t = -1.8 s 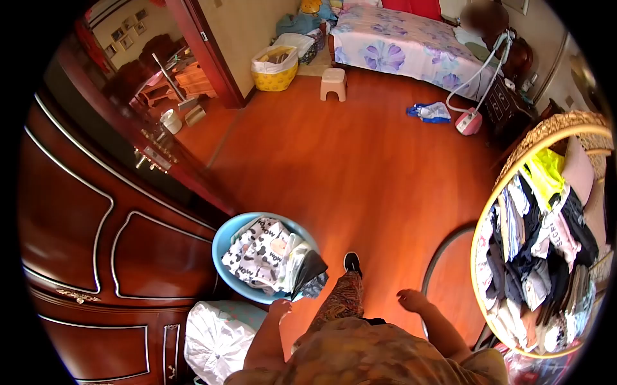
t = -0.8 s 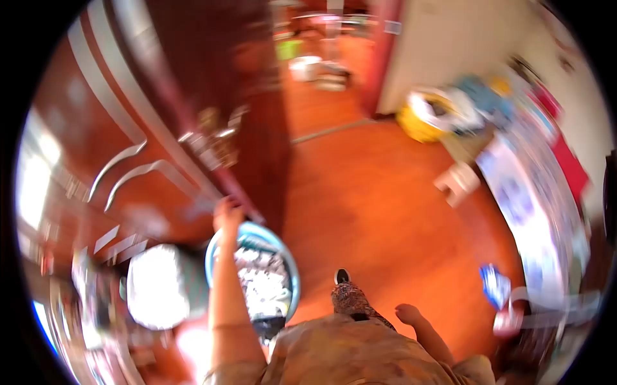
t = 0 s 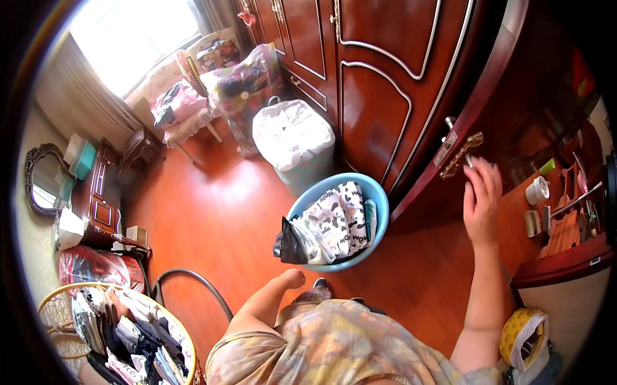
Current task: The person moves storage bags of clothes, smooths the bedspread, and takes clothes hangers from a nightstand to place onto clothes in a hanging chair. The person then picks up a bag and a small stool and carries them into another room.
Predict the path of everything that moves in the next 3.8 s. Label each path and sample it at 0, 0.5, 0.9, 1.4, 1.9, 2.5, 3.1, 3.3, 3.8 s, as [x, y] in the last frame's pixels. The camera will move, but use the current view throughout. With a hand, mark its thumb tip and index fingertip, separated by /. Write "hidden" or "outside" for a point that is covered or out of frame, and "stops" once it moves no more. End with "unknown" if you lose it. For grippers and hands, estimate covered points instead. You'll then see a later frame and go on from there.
dark red wooden door: [492, 144] [498, 157] [496, 160] [492, 162] [482, 167] [485, 172] [487, 174] [499, 166] [499, 166]
left hand: [304, 280]/[302, 282] [264, 273]/[267, 274] [243, 284]/[246, 285] [240, 287]/[243, 287] [248, 289]/[252, 289] [250, 296]/[254, 297] [252, 286]/[255, 288] [255, 278]/[257, 281] [327, 276]/[326, 278]
right hand: [475, 184]/[472, 169] [461, 126]/[456, 103] [463, 137]/[457, 110] [467, 141]/[462, 116] [465, 139]/[458, 110] [463, 139]/[456, 110] [466, 135]/[457, 107] [445, 135]/[434, 114] [374, 375]/[376, 373]

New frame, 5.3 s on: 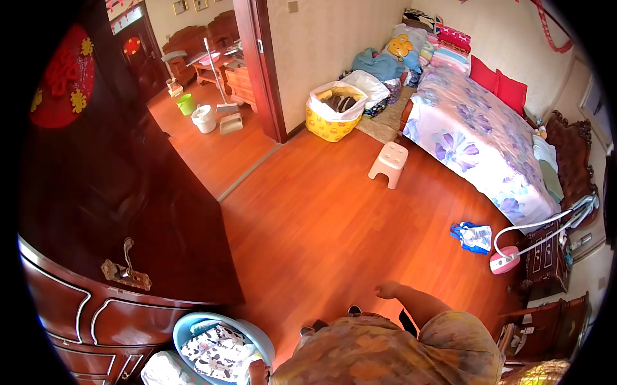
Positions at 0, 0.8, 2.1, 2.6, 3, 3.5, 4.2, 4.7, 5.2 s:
dark red wooden door: [125, 193] [120, 191] [386, 77] stops
left hand: [262, 361]/[266, 365] [168, 305]/[149, 303] unknown
right hand: [376, 295]/[376, 290] [359, 311]/[361, 304] unknown

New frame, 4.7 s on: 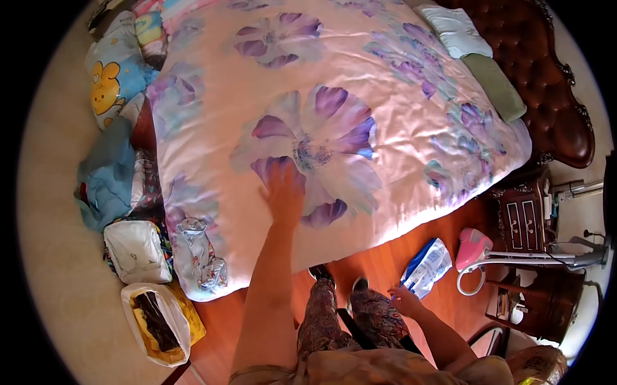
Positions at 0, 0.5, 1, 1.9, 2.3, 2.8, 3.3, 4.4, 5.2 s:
small gray patterned cloth: [202, 255] [202, 255] [202, 255] [202, 255] [175, 283] [250, 358] [209, 359] [130, 305] hidden
left hand: [293, 202]/[281, 183] [249, 290]/[230, 281] [263, 319]/[252, 313] [205, 285]/[185, 281] [175, 299]/[171, 296] [244, 359]/[250, 351] [206, 355]/[212, 353] [249, 290]/[245, 285] [368, 203]/[362, 174]
right hand: [396, 299]/[392, 291] [400, 190]/[402, 172] [398, 125]/[410, 113] [345, 109]/[350, 99] [268, 264]/[261, 260] [218, 200]/[216, 187] [272, 284]/[267, 280] [358, 133]/[358, 114] [409, 134]/[405, 117]

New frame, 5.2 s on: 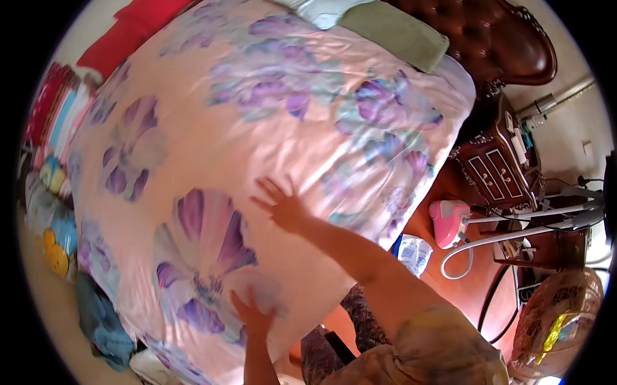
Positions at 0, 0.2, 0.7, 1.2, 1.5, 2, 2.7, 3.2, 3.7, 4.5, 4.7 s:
left hand: [276, 312]/[254, 291] [304, 315]/[287, 287] [300, 301]/[287, 282] [404, 192]/[381, 159] [413, 185]/[388, 151] [393, 215]/[385, 178] [403, 257]/[399, 257] [445, 321]/[441, 322] [486, 337]/[485, 335] [512, 282]/[510, 282] [526, 260]/[524, 259]
right hand: [279, 217]/[263, 201] [428, 234]/[434, 224] [413, 225]/[415, 207] [392, 112]/[385, 94] [444, 109]/[446, 100] [460, 173]/[457, 174] [453, 330]/[450, 330] [454, 371]/[450, 370] outside [513, 339]/[512, 337] [519, 326]/[518, 323]

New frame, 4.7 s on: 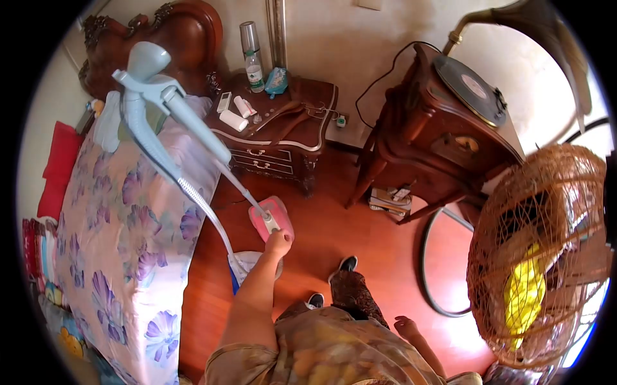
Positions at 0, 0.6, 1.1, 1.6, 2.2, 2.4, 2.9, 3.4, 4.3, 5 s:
bunch of wooden clothes hangers: [296, 111] [296, 111] [296, 111] [306, 110] [309, 108] [309, 102] [336, 131] [376, 236] [414, 337] outside
left hand: [289, 237]/[289, 237] [286, 136]/[284, 131] [279, 110]/[278, 105] [295, 117]/[291, 110] [297, 117]/[293, 112] [297, 109]/[294, 107] [330, 159]/[331, 157] [357, 272]/[360, 272] [360, 304]/[362, 301] outside
right hand: [397, 323]/[397, 319] [426, 238]/[423, 239] [412, 238]/[412, 236] [403, 224]/[401, 222] [397, 224]/[395, 223] [397, 231]/[396, 231] [406, 246]/[406, 241] [410, 250]/[418, 230] [416, 378]/[422, 375] outside

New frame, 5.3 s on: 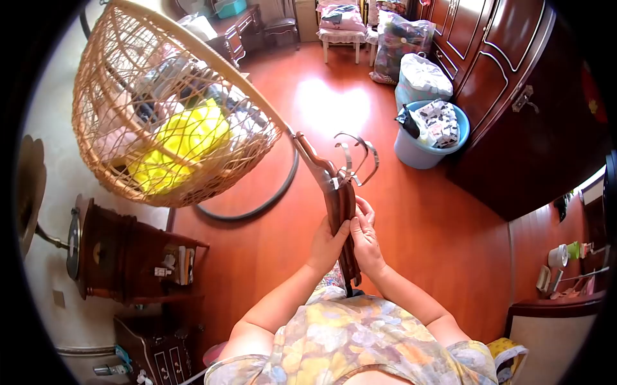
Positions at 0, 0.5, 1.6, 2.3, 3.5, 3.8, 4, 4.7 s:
bunch of wooden clothes hangers: [339, 197] [332, 71] [275, 43] [205, 42] [192, 30] [184, 30] [177, 27] [171, 45]
left hand: [346, 221]/[347, 214] [344, 83]/[343, 84] [261, 42]/[269, 40] [196, 43]/[198, 44] [186, 26]/[185, 28] [190, 34]/[187, 39] [205, 41]/[201, 45] [257, 80]/[253, 84]
right hand: [354, 219]/[349, 201] [346, 89]/[348, 78] [315, 50]/[310, 53] [245, 42]/[238, 43] [222, 31]/[214, 38] [214, 27]/[207, 34] [206, 25]/[199, 32] [187, 44]/[187, 47]

